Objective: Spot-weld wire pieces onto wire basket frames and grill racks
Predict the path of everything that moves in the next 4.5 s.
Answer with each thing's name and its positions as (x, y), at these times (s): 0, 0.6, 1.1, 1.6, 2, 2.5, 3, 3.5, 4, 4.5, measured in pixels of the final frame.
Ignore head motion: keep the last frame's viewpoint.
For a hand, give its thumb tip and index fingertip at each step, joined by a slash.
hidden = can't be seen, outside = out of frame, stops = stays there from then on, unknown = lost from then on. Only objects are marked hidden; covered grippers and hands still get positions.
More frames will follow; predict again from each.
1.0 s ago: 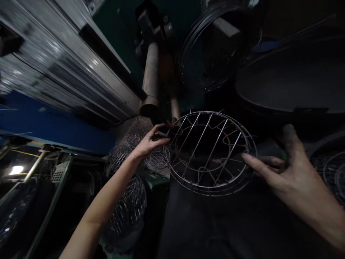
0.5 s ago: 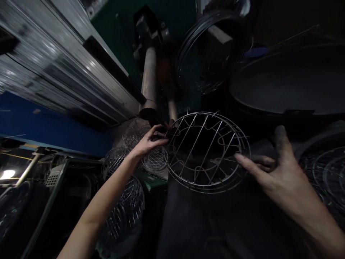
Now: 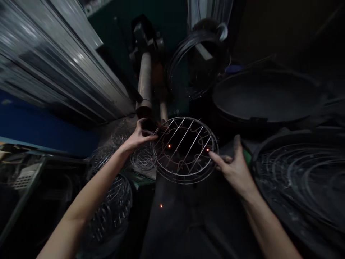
round wire basket rack: (186, 150) (166, 181) (145, 166) (148, 159) (150, 158) (153, 158) (153, 162) (186, 203) (178, 204) (171, 219)
left hand: (157, 137)/(148, 120) (136, 177)/(124, 160) (119, 175)/(107, 167) (123, 165)/(113, 158) (126, 164)/(116, 159) (130, 167)/(120, 163) unknown

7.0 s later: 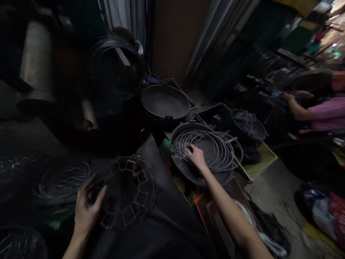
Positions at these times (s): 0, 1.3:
right hand: (186, 147)/(186, 146) (159, 152)/(158, 144)

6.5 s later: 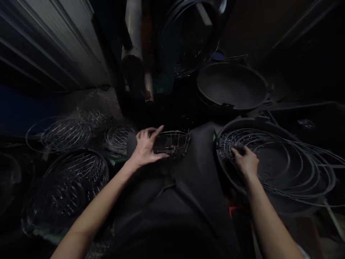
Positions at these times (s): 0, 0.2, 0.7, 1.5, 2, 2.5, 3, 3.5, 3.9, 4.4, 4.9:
round wire basket rack: (171, 144) (173, 144) (166, 141) (158, 127) (152, 117) (149, 113) (148, 110) (147, 108) (144, 104) (166, 135) (165, 138)
left hand: (169, 154)/(164, 128) (173, 147)/(174, 125) (163, 148)/(162, 129) (155, 135)/(152, 117) (149, 127)/(144, 110) (147, 122)/(142, 107) (146, 121)/(140, 105) (144, 118)/(140, 102) (143, 116)/(135, 101) (164, 148)/(165, 122) (155, 145)/(148, 124)
right hand: (232, 147)/(235, 147) (226, 146)/(227, 147) (171, 137)/(175, 141) (159, 121)/(162, 126) (151, 111)/(154, 114) (149, 108)/(153, 113) (146, 105)/(150, 110) (148, 105)/(151, 108) (165, 108)/(168, 106) (218, 159)/(217, 158) (215, 146)/(217, 146)

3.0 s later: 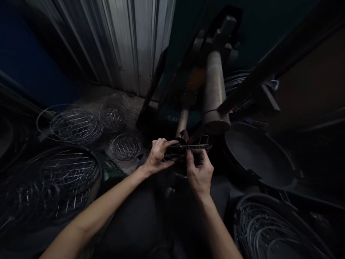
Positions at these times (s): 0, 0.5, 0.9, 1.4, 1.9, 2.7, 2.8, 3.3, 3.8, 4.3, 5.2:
round wire basket rack: (184, 153) (183, 149) (184, 146) (192, 188) (188, 190) (187, 167) (186, 164) (184, 155) (183, 150) (183, 149) (189, 191)
left hand: (174, 160)/(177, 142) (173, 154)/(176, 138) (174, 153)/(174, 137) (184, 203)/(198, 173) (172, 190)/(175, 163) (175, 170)/(182, 154) (175, 168)/(181, 151) (174, 160)/(179, 145) (172, 156)/(178, 140) (171, 153)/(177, 138) (170, 195)/(171, 163)
right hand: (188, 151)/(188, 154) (188, 149)/(189, 152) (210, 165)/(209, 160) (231, 234)/(229, 232) (251, 235)/(247, 230) (193, 163)/(194, 166) (192, 161)/(192, 164) (190, 153)/(191, 155) (188, 147)/(190, 150) (186, 146)/(187, 148) (235, 231)/(235, 233)

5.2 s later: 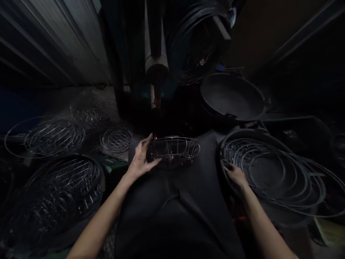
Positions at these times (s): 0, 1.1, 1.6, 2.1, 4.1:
round wire basket rack: (174, 150) (163, 133) (156, 124) (154, 119) (172, 145)
left hand: (160, 159)/(151, 134) (158, 141)/(157, 124) (152, 131)/(151, 116) (151, 127)/(149, 111) (161, 151)/(157, 133)
right hand: (224, 166)/(225, 167) (167, 128)/(169, 131) (159, 119)/(162, 122) (157, 114)/(160, 117) unknown

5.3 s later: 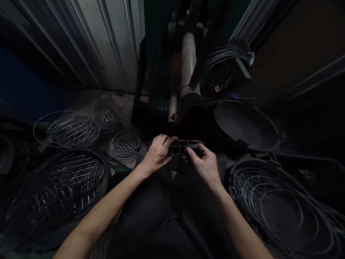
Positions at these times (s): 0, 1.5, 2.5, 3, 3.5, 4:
round wire basket rack: (180, 149) (173, 131) (183, 166) (183, 154) (185, 146) (180, 144)
left hand: (171, 156)/(178, 140) (163, 134)/(169, 122) (168, 175)/(164, 141) (168, 161)/(169, 141) (172, 151)/(177, 133) (170, 146)/(180, 134)
right hand: (187, 147)/(188, 151) (177, 128)/(178, 132) (229, 197)/(229, 198) (245, 207)/(245, 208) (217, 179)/(218, 182) (186, 138)/(187, 143)

